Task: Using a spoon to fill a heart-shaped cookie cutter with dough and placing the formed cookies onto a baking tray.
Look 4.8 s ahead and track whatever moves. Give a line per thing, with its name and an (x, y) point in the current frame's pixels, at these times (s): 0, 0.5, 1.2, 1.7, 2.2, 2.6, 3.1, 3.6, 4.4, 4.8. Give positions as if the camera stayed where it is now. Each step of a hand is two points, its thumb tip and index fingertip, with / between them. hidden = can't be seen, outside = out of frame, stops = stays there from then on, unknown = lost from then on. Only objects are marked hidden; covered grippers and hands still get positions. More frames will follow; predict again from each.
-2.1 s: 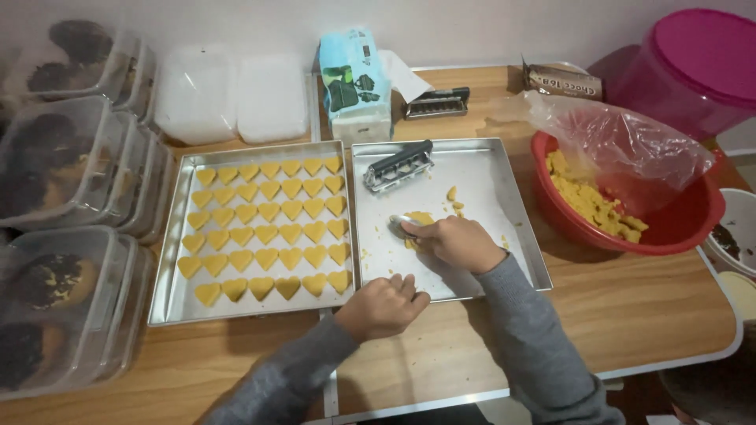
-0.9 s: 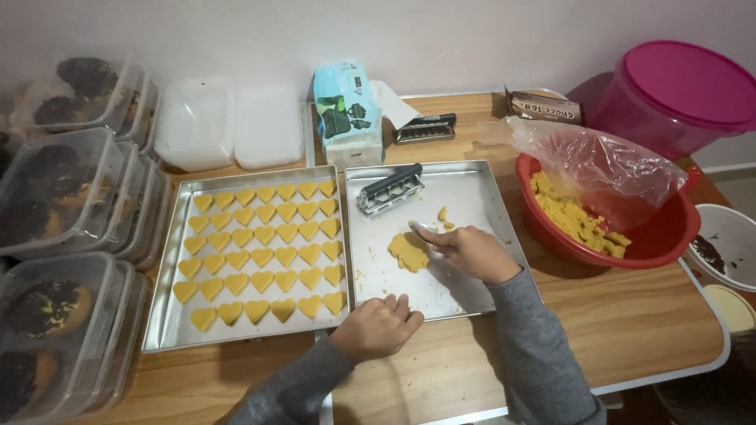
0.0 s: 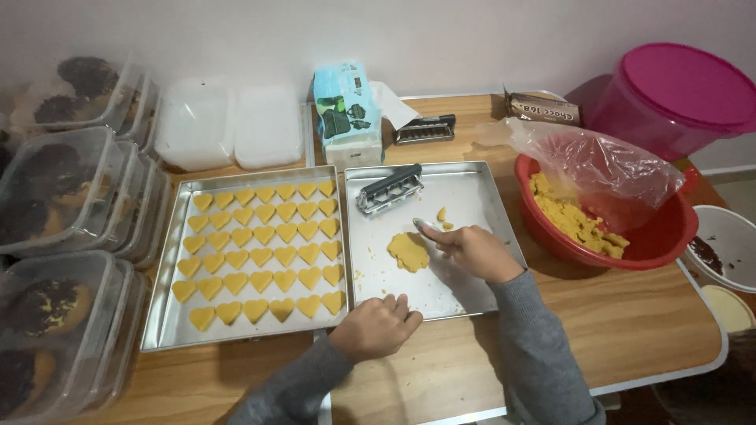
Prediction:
metal spoon: (437, 236) (447, 241) (434, 262) (428, 251) (429, 252) (429, 251) (479, 233) (479, 230) stops
metal cookie cutter with dark handle: (389, 190) (389, 190) (389, 190) (389, 190) (389, 190) (389, 190) (389, 190) (389, 190) (405, 209) (426, 242)
right hand: (451, 248)/(422, 230) (454, 249)/(432, 232) (432, 267)/(407, 252) (441, 256)/(402, 240) (427, 260)/(411, 247) (422, 262)/(409, 246) (499, 243)/(471, 217) (492, 246)/(473, 220) (428, 207)/(409, 196) (443, 246)/(433, 230)

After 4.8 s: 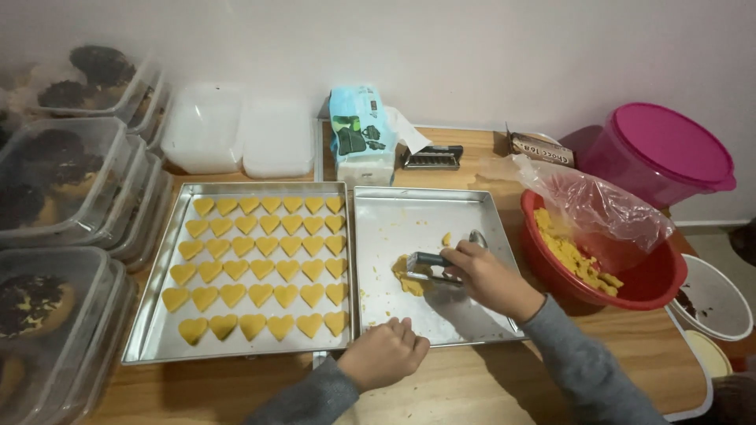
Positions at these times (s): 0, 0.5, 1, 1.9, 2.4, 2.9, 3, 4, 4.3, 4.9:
metal cookie cutter with dark handle: (432, 268) (435, 272) (434, 271) (435, 274) (431, 273) (435, 271) (431, 271) (419, 218) (406, 216) (412, 215)
left hand: (408, 343)/(408, 343) (408, 341)/(407, 344) (408, 340)/(406, 345) (384, 294)/(432, 256) (420, 261)/(416, 266) (414, 275)/(414, 260) (431, 323)/(411, 299) (408, 348)/(403, 359) (416, 348)/(409, 360) (410, 349)/(419, 358)
right hand: (449, 273)/(441, 257) (448, 278)/(440, 261) (461, 275)/(429, 248) (460, 275)/(424, 254) (454, 269)/(431, 262) (449, 275)/(428, 259) (439, 283)/(422, 251) (440, 216)/(408, 197) (428, 210)/(395, 193) (499, 272)/(501, 274)

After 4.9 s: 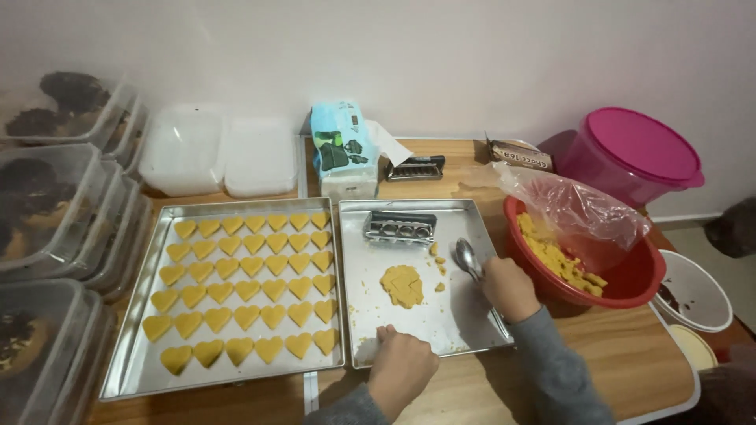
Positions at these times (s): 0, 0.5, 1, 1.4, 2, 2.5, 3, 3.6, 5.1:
metal spoon: (475, 272) (483, 266) (456, 244) (442, 256) (440, 256) (439, 258) (440, 256) (432, 255) (426, 255)
right hand: (489, 279)/(491, 282) (474, 258)/(474, 265) (440, 247)/(451, 251) (426, 266)/(432, 262) (427, 263)/(431, 260) (426, 266)/(428, 264) (430, 263)/(430, 258) (419, 263)/(424, 262) (419, 249)/(410, 260)

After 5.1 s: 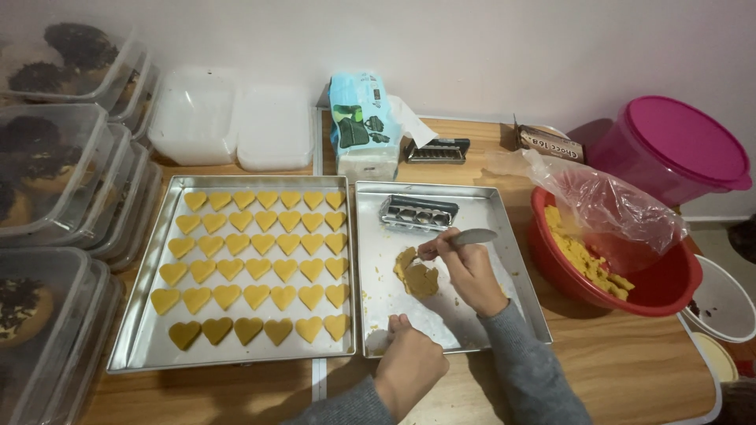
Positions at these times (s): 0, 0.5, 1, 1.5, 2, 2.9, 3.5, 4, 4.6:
metal spoon: (446, 246) (439, 250) (436, 260) (430, 255) (432, 257) (457, 250) stops
right hand: (439, 238)/(428, 249) (430, 246)/(420, 254) (426, 255)/(413, 263) (424, 255)/(410, 266) (425, 257)/(412, 269) (451, 248)/(440, 258) (445, 258)/(442, 268) (444, 259)/(442, 264) (447, 256)/(437, 263)

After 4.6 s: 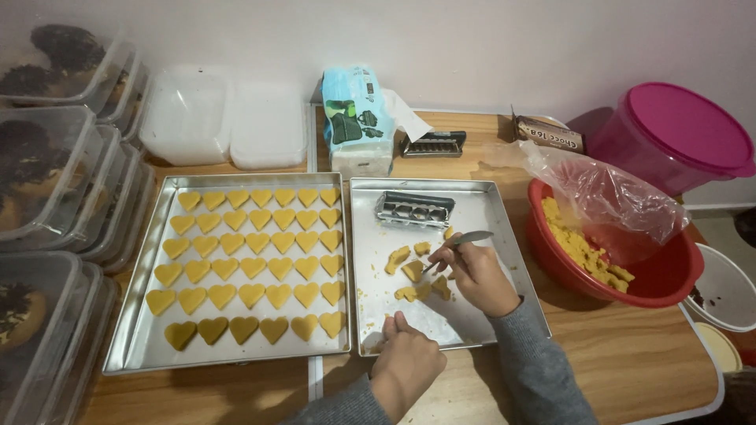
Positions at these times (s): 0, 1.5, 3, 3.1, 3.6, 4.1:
metal spoon: (451, 250) (456, 241) (443, 245) (439, 249) (442, 248) (466, 233)
right hand: (442, 251)/(433, 258) (443, 244)/(442, 244) (433, 250)/(432, 248) (433, 252)/(428, 250) (438, 253)/(427, 248) (456, 231)/(454, 237)

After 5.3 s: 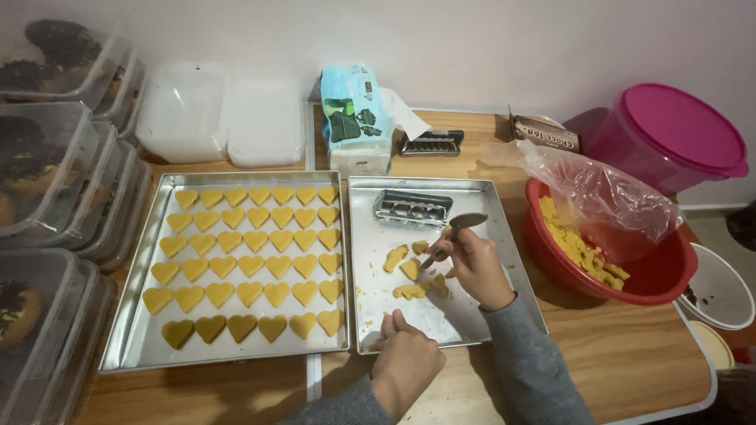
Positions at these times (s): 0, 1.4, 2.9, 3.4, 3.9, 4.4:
metal spoon: (449, 238) (454, 242) (444, 249) (445, 240) (494, 218) (473, 232)
right hand: (440, 244)/(441, 246) (444, 242)/(432, 252) (433, 251)/(426, 252) (434, 247)/(426, 247) (495, 213)/(484, 218) (467, 229)/(462, 230)

